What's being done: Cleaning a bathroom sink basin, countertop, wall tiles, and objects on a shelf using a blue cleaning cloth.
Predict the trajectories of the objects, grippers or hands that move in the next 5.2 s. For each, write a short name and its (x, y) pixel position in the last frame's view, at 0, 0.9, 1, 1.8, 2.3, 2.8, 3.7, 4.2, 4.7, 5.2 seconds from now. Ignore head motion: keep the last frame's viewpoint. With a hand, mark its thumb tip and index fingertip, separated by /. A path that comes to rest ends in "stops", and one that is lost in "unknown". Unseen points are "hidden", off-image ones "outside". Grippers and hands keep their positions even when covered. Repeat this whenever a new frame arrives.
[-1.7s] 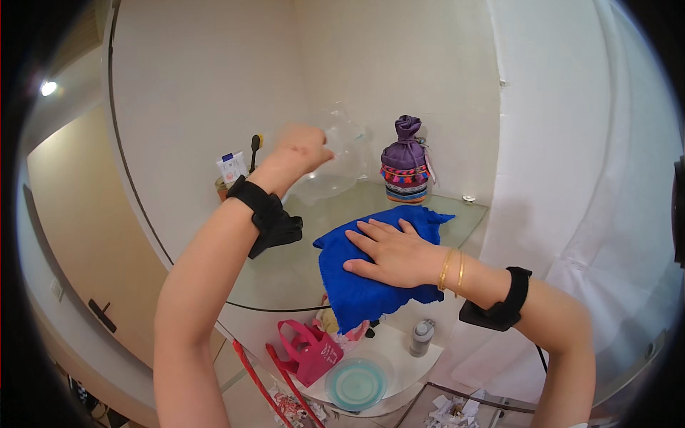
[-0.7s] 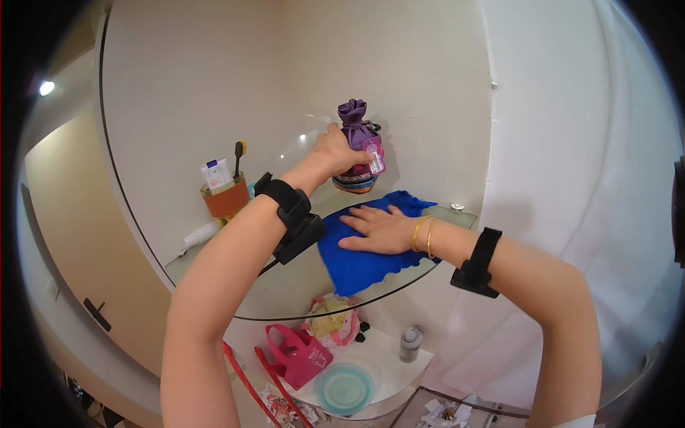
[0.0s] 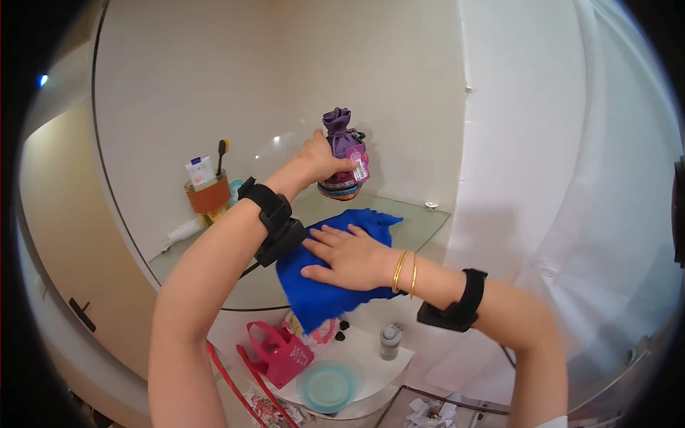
blue cleaning cloth: (334, 265) (402, 219) (401, 218) (386, 234) (364, 243) (367, 251) (359, 249) (244, 280) (190, 269) (183, 267)
left hand: (357, 167)/(321, 141) (364, 171)/(320, 141) (362, 171)/(316, 142) (368, 304)/(372, 241) (332, 312)/(335, 254) (340, 307)/(339, 254) (352, 302)/(334, 265) (238, 314)/(230, 288) (172, 278)/(162, 262) (164, 266)/(159, 255)
right hand: (308, 271)/(313, 238) (398, 211)/(395, 200) (400, 210)/(396, 200) (389, 241)/(387, 223) (343, 263)/(359, 232) (345, 272)/(357, 249) (361, 259)/(357, 247) (242, 291)/(236, 280) (175, 280)/(170, 265) (158, 271)/(159, 256)

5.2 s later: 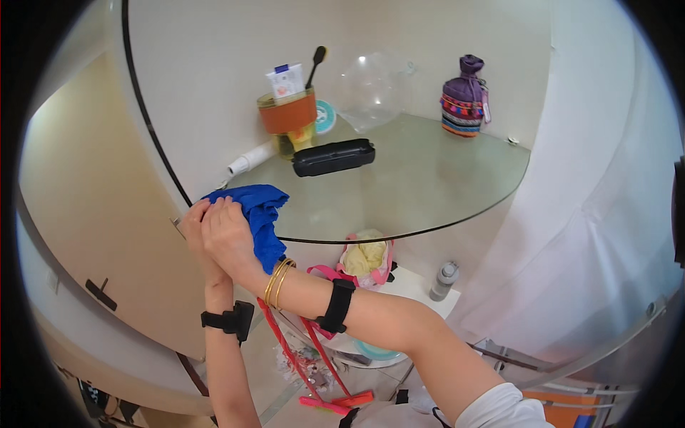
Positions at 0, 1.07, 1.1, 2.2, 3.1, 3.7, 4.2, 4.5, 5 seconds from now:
blue cleaning cloth: (252, 216) (408, 218) (404, 219) (435, 204) (501, 170) (448, 322) (393, 344) (400, 350) (415, 349)
left hand: (224, 219)/(216, 205) (368, 246)/(375, 219) (361, 246)/(368, 219) (371, 244)/(394, 209) (489, 202)/(493, 180) (427, 317)/(438, 296) (369, 311)/(379, 308) (366, 314)/(378, 311) (407, 294)/(412, 291)
right hand: (218, 226)/(219, 205) (403, 242)/(398, 214) (396, 241)/(390, 214) (425, 234)/(420, 209) (512, 191)/(504, 170) (456, 313)/(446, 299) (404, 357)/(402, 335) (405, 362)/(404, 346) (414, 351)/(410, 348)

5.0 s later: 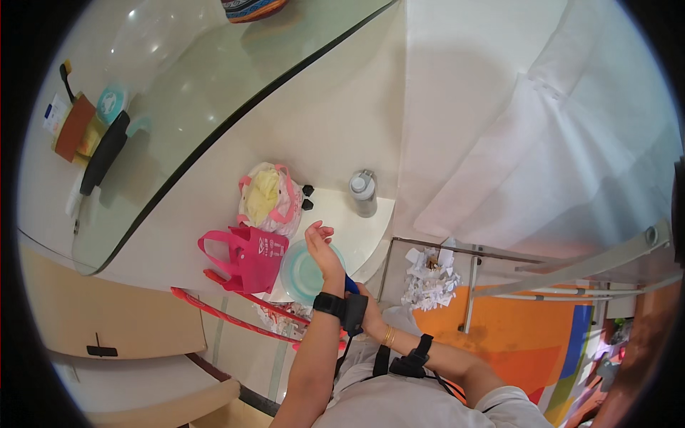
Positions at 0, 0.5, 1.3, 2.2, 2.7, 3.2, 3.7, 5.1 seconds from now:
blue cleaning cloth: (351, 286) (355, 289) (355, 242) (352, 231) (334, 256) (328, 241) (360, 254) (313, 286)
translucent teal plastic basin: (312, 272) (312, 272) (312, 272) (314, 273) (311, 304) (308, 304) (318, 258) (326, 244)
left hand: (313, 228)/(321, 222) (330, 228)/(331, 222) (362, 277)/(357, 274) (341, 300)/(339, 295) (345, 336)/(337, 323) (332, 334)/(324, 324) (341, 288)/(333, 278) (325, 299)/(315, 302)
right hand: (349, 290)/(347, 286) (355, 287)/(356, 277) (355, 270)/(344, 254) (354, 257)/(342, 242) (340, 282)/(325, 269) (333, 264)/(320, 252) (376, 273)/(363, 271) (336, 294)/(316, 294)

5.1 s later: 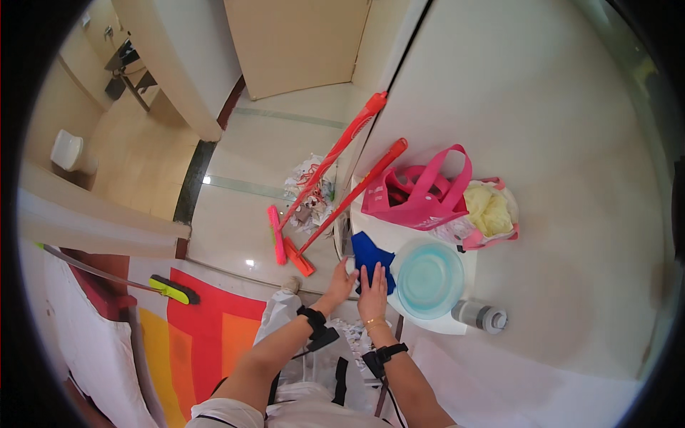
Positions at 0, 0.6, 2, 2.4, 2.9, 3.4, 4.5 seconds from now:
blue cleaning cloth: (372, 260) (365, 240) (372, 264) (362, 288) (322, 269) (287, 301) (241, 286)
left hand: (355, 271)/(347, 256) (372, 255)/(355, 232) (381, 272)/(358, 257) (361, 270)/(365, 277) (307, 255)/(318, 259) (279, 284)/(294, 289) (220, 262)/(239, 261)
right hand: (365, 287)/(364, 266) (356, 260)/(363, 237) (360, 281)/(363, 262) (360, 290)/(366, 267) (337, 289)/(352, 268) (291, 288)/(293, 281) (246, 304)/(246, 296)

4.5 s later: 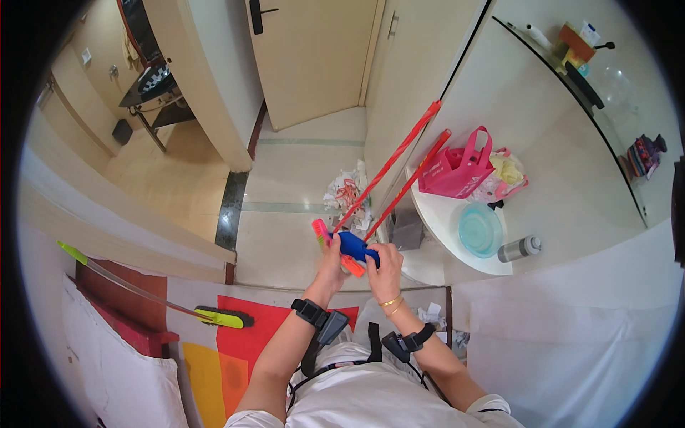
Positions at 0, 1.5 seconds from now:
blue cleaning cloth: (356, 248) (376, 268)
left hand: (334, 233)/(342, 236) (374, 255)/(375, 256)

